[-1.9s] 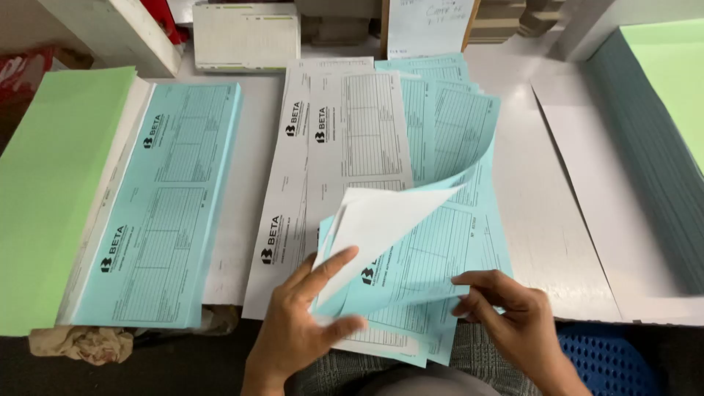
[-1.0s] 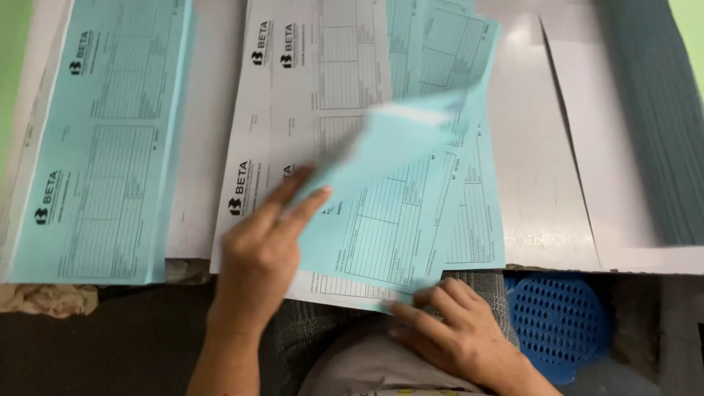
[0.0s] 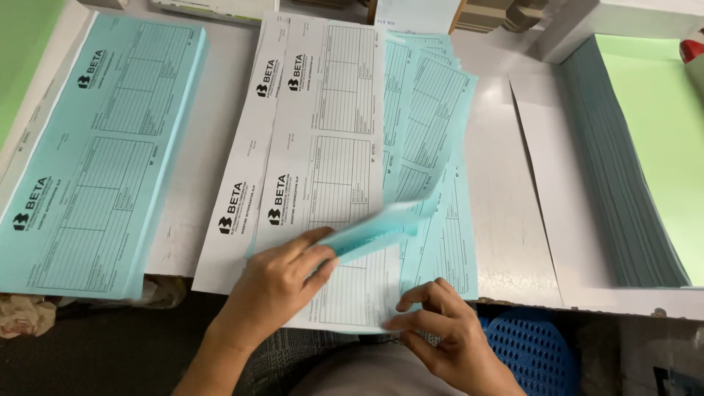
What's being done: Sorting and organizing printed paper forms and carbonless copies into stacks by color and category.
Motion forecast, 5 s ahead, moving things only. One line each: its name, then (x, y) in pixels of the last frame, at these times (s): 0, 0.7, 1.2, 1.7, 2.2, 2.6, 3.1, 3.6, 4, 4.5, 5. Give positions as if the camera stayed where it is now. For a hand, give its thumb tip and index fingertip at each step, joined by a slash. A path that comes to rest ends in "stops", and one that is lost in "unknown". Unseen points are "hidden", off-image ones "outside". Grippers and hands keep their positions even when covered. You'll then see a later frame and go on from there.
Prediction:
bundle of blue and white forms: (352, 154) (360, 155) (337, 160) (356, 166) (355, 167) (352, 167) (349, 71) (317, 14) (370, 2) (381, 102) (367, 136)
white BETA form sheet: (352, 286) (406, 266) (450, 226) (439, 224) (453, 233) (468, 240) (573, 214) (357, 214) (328, 220) (397, 283) (405, 256)
left hand: (333, 265)/(330, 255) (322, 267)/(313, 255) (299, 248)/(291, 220) (336, 267)/(317, 231) (335, 271)/(316, 236) (330, 267)/(313, 231) (248, 143)/(260, 104) (183, 66)/(209, 5) outside (372, 240)/(357, 206) (364, 307)/(336, 254)
right hand: (396, 339)/(389, 327) (479, 324)/(470, 326) (439, 284)/(463, 256) (432, 263)/(449, 254) (456, 244)/(453, 225) (479, 261)/(470, 244) (558, 313)/(567, 283) (394, 299)/(382, 263) (403, 311)/(377, 275) (421, 237)/(412, 211) (440, 210)/(448, 170)

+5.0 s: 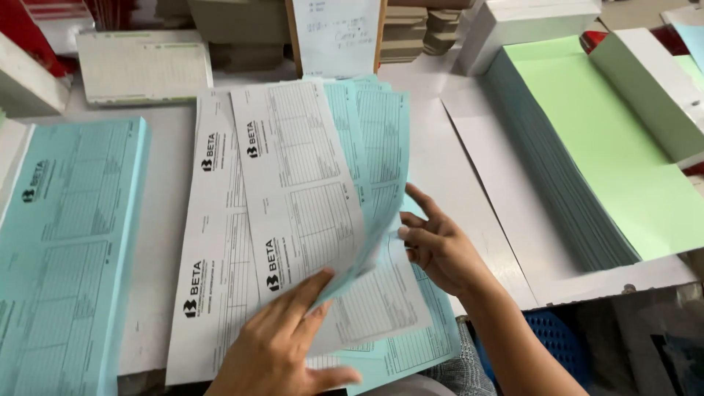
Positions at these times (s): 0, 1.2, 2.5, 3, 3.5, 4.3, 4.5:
bundle of blue and white forms: (319, 187) (329, 210) (311, 185) (333, 155) (301, 89) (309, 83) (297, 74)
blue BETA form sheet: hidden (386, 361) (390, 264) (391, 300) (363, 227) stops
white BETA form sheet: hidden hidden (302, 324) (302, 324) (274, 249) (276, 186) (237, 251)
left hand: (352, 353)/(317, 305) (342, 390)/(330, 336) (245, 235)/(280, 211) (314, 199)/(357, 190) (270, 87)/(302, 79) (244, 94)/(270, 91) (256, 90)/(270, 88)
right hand: (405, 236)/(405, 196) (372, 330)/(381, 318) (443, 321)/(423, 298) (350, 378)/(335, 366) (288, 338)/(281, 315) (253, 156)/(244, 150) (286, 306)/(258, 268)

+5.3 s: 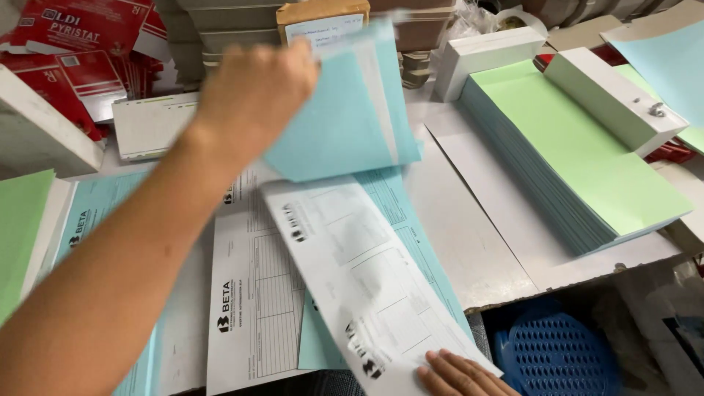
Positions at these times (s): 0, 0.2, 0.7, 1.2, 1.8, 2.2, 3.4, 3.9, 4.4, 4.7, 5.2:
bundle of blue and white forms: (341, 110) (346, 78) (370, 237) (372, 230) (310, 166) (323, 165) (397, 211) (351, 207) (320, 204) (328, 272) (285, 204)
white BETA form sheet: (368, 275) (393, 266) (423, 352) hidden hidden hidden hidden hidden hidden hidden hidden
blue BETA form sheet: hidden hidden hidden (411, 319) (368, 298) (399, 275) (351, 217) stops
left hand: (290, 70)/(284, 66) (293, 13)/(286, 14) outside/(380, 342) (392, 343)/(392, 319) (256, 183)/(243, 170) (266, 179)/(257, 170) (413, 218)/(471, 214) (276, 164)/(212, 141) (139, 215)/(130, 179) (201, 280)/(187, 255) (165, 305)/(70, 262)
right hand: (430, 395)/(423, 364) (432, 384)/(432, 353) outside/(442, 343) (448, 310)/(467, 268) (429, 341)/(436, 323) (465, 326)/(456, 309) (458, 212)/(481, 128) unknown

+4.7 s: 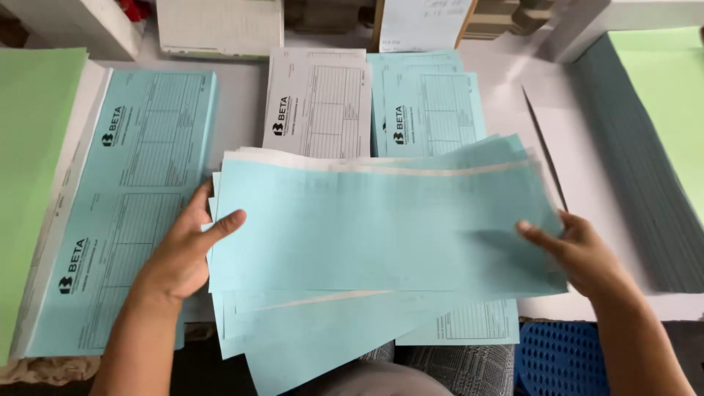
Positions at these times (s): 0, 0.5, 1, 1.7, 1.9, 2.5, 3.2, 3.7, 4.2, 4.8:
bundle of blue and white forms: (380, 236) (360, 154) (397, 220) (406, 243) (416, 242) (409, 248) (417, 229) (422, 247) (418, 241) (415, 233)
left hand: (247, 218)/(231, 180) (211, 249)/(106, 182) (231, 279)/(109, 242) (253, 284)/(173, 242) (252, 276)/(209, 244) (234, 265)/(194, 219) (238, 262)/(229, 231) (241, 276)/(239, 250) (243, 273)/(233, 252) (251, 270)/(248, 251)
right hand: (522, 234)/(531, 225) (588, 262)/(611, 261) (593, 308)/(627, 293) (553, 326)/(667, 306) (572, 313)/(692, 322) (556, 316)/(594, 285) (548, 307)/(556, 305) (539, 318)/(552, 301) (545, 314)/(550, 300) (528, 309)/(528, 303)

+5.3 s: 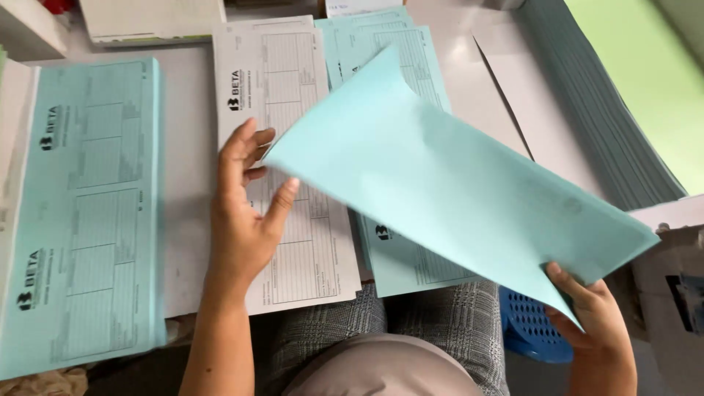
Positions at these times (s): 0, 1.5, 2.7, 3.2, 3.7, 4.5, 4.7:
bundle of blue and white forms: (451, 187) (519, 136) stops
brown envelope with handwritten note: (363, 6) outside hidden outside hidden hidden hidden
left hand: (295, 178)/(255, 126) outside (474, 241)/(502, 170) (249, 201)/(269, 182) (380, 263)/(393, 197) (301, 308)/(307, 272) (303, 306)/(307, 272)
right hand: (556, 263)/(550, 265) (533, 282)/(571, 268) unknown

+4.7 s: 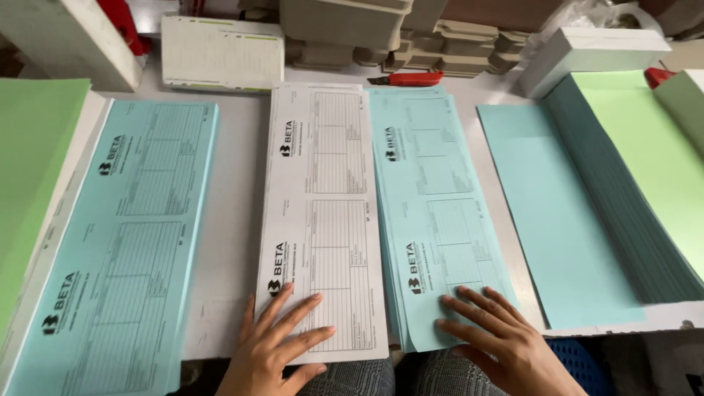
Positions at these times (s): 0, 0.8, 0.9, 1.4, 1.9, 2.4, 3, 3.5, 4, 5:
blue BETA form sheet: (440, 215) (440, 215) (440, 215) (440, 215) (440, 215) (477, 226) (427, 209) (347, 179) (359, 191) (501, 204)
white BETA form sheet: (321, 215) (306, 219) (301, 221) (305, 222) (393, 223) (426, 216) (369, 186) (296, 226) (295, 217) (454, 210)
left hand: (324, 370)/(331, 333) (197, 308)/(237, 288) (199, 310)/(238, 288) (198, 313)/(228, 283) (204, 311)/(232, 284) (211, 309)/(237, 286) (207, 317)/(236, 290) (203, 317)/(219, 288) stops
right hand: (455, 352)/(439, 317) (307, 348)/(304, 330) (305, 357)/(308, 343) (331, 331)/(332, 325) (447, 358)/(447, 344) (484, 362)/(467, 341) (342, 324)/(332, 312) (328, 362)/(315, 334) (335, 331)/(333, 318) (478, 357)/(471, 346)

